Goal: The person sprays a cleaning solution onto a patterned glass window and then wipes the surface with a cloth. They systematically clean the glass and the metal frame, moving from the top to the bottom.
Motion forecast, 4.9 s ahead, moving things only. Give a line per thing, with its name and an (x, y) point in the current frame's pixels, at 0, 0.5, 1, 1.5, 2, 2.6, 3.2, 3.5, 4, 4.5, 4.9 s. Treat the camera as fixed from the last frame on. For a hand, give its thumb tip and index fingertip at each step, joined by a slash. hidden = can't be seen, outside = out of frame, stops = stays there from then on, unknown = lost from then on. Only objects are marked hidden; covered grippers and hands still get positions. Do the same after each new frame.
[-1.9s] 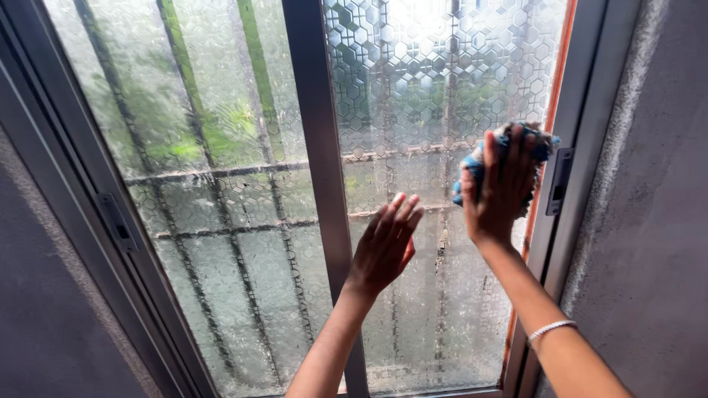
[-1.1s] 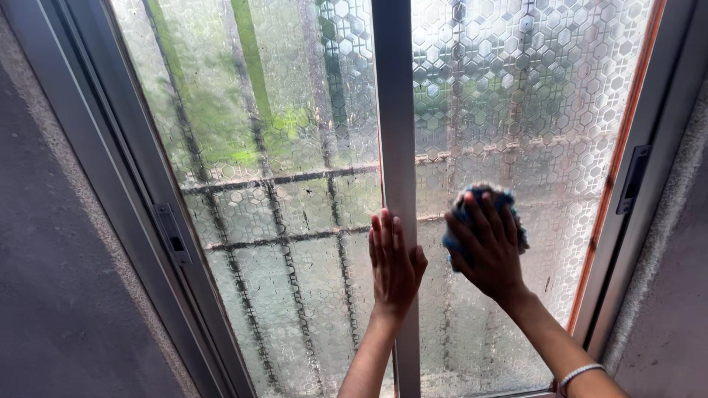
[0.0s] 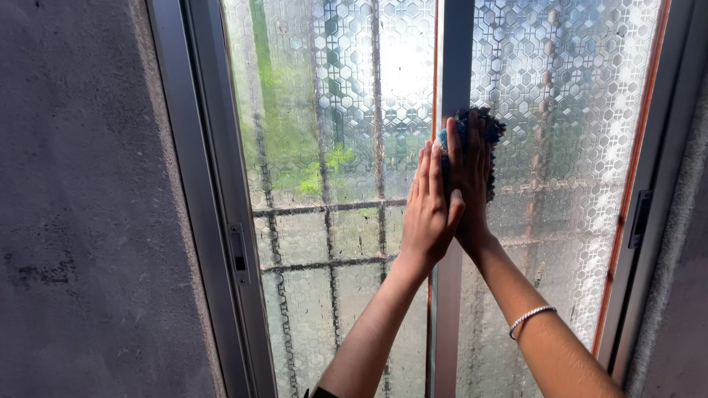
blue and white cleaning cloth: (470, 149) (470, 197) (513, 194) (586, 167) (657, 133) (672, 100) (692, 76) (679, 132) (662, 216) (632, 310) (634, 296)
left hand: (457, 191)/(432, 146) (459, 245)/(434, 196) (500, 197)/(480, 157) (536, 204)/(525, 161) (624, 180)/(620, 134) (656, 151)/(651, 108) (669, 120)/(680, 75) (649, 175)/(657, 138) (637, 258)/(641, 223) (608, 355)/(620, 323) (595, 327)/(617, 304)
right hand: (428, 165)/(455, 123) (437, 208)/(457, 171) (484, 204)/(491, 171) (558, 178)/(584, 134) (620, 143)/(638, 107) (628, 121)/(649, 82) (642, 98)/(672, 57) (630, 155)/(655, 119) (615, 236)/(639, 200) (593, 337)/(613, 302) (593, 310)/(616, 282)

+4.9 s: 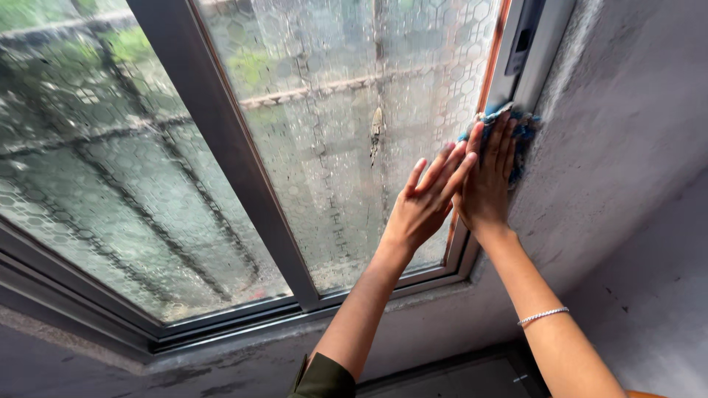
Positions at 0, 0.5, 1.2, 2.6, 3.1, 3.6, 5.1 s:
blue and white cleaning cloth: (500, 139) (473, 224) (459, 233) (422, 94) (360, 113) (201, 156) (284, 245)
left hand: (447, 181)/(469, 153) (429, 254)/(450, 234) (425, 261)/(446, 241) (307, 187)/(306, 153) (264, 197)/(232, 158) (147, 206)/(111, 158) (242, 283)/(241, 256)
right hand: (454, 160)/(483, 122) (440, 237)/(459, 213) (428, 239)/(460, 221) (387, 110)/(428, 51) (337, 124)/(360, 66) (176, 170)/(162, 124) (260, 262)/(256, 236)

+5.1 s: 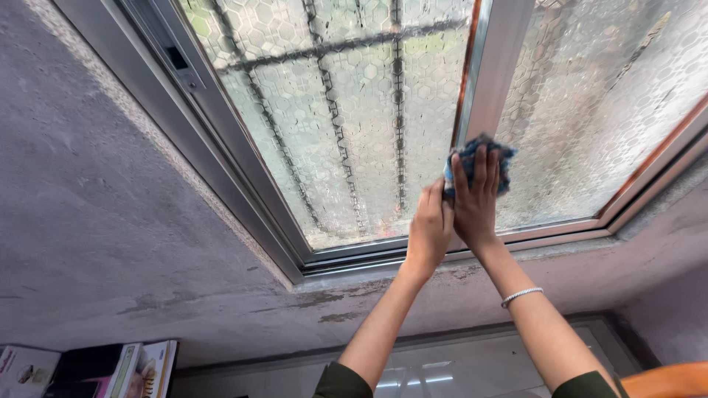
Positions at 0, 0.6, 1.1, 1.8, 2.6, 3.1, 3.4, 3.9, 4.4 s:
blue and white cleaning cloth: (480, 169) (479, 178) (465, 230) (539, 237) (487, 258) (573, 245) (534, 253) (613, 239) (610, 232)
left hand: (445, 202)/(442, 176) (453, 227)/(446, 197) (446, 260)/(443, 239) (511, 249)/(517, 224) (463, 262)/(463, 245) (481, 266)/(482, 246) (506, 267)/(506, 243) (552, 259)/(558, 233) (558, 256)/(561, 233)
right hand: (442, 188)/(456, 158) (446, 198)/(462, 169) (451, 243)/(445, 228) (525, 245)/(521, 231) (474, 259)/(470, 254) (577, 243)/(568, 232) (526, 247)/(525, 241) (618, 238)/(612, 224) (611, 236)/(616, 222)

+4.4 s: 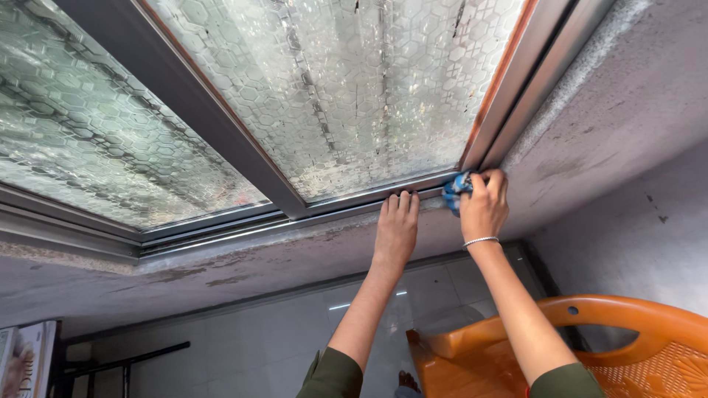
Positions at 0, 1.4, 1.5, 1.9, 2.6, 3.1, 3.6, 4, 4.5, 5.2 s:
blue and white cleaning cloth: (464, 191) (442, 8) outside (427, 15) (85, 9) outside hidden hidden hidden hidden
left hand: (409, 221)/(412, 195) (333, 71)/outside (335, 71)/outside (315, 81)/outside (51, 63)/outside unknown
right hand: (466, 195)/(470, 180) (415, 10)/outside outside outside (40, 25)/outside unknown

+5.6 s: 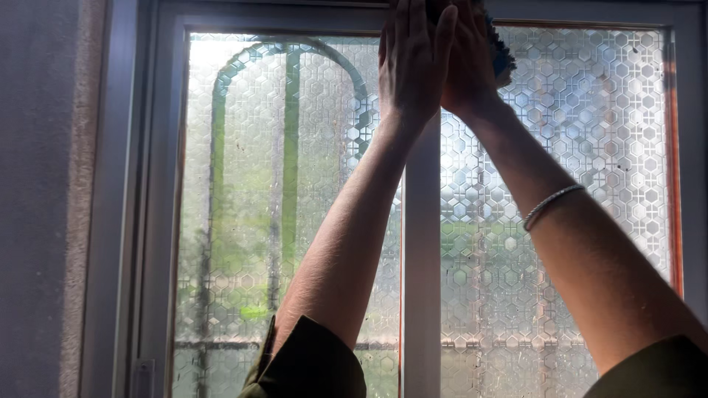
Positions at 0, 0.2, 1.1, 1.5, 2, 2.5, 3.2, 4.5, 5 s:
blue and white cleaning cloth: (478, 46) (523, 45) (574, 46) (603, 53) (704, 44) (696, 40) (704, 88) (673, 181) (611, 157)
left hand: (451, 18)/outside (472, 39)/outside (474, 64)/(476, 12) (575, 54)/outside (642, 90)/(637, 44) (648, 91)/(639, 43) (646, 128)/(637, 81) (584, 190)/(605, 148) (550, 150)/(541, 105)
right hand: (418, 40)/outside (484, 41)/(481, 6) (540, 15)/(551, 16) (555, 61)/(554, 25) (676, 32)/(685, 9) (663, 24)/(670, 6) (669, 64)/(683, 37) (638, 177)/(636, 136) (570, 157)/(572, 114)

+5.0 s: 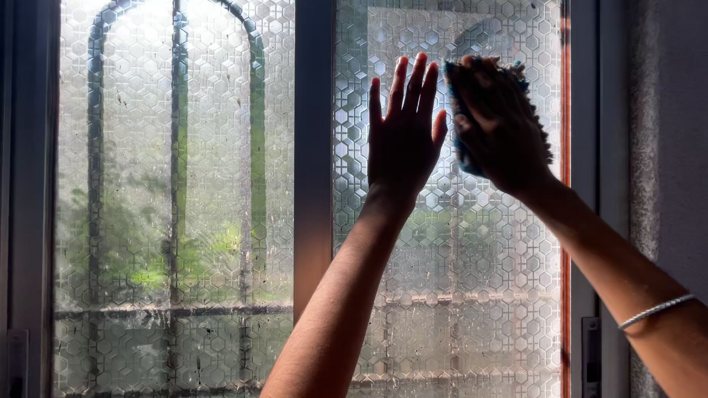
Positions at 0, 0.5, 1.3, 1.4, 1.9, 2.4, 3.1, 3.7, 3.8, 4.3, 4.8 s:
blue and white cleaning cloth: (497, 115) (486, 91) (517, 41) (482, 37) (458, 32) (359, 9) (350, 14) (360, 52) (389, 51) (417, 56) (459, 78)
left hand: (444, 109)/(431, 61) (420, 100)/(432, 58) (387, 73)/(369, 10) (386, 71)/(365, 8) (327, 44)/outside (320, 45)/(281, 7) (325, 58)/(282, 14) (323, 63)/(302, 8) (337, 74)/(330, 24) (340, 93)/(341, 41) (359, 93)/(368, 47)
right hand: (461, 116)/(461, 70) (451, 96)/(451, 47) (481, 20)/outside (449, 5)/outside (423, 2)/outside (322, 4)/outside (305, 6)/outside (321, 54)/(305, 23) (351, 53)/(338, 22) (386, 47)/(380, 2) (427, 67)/(429, 24)

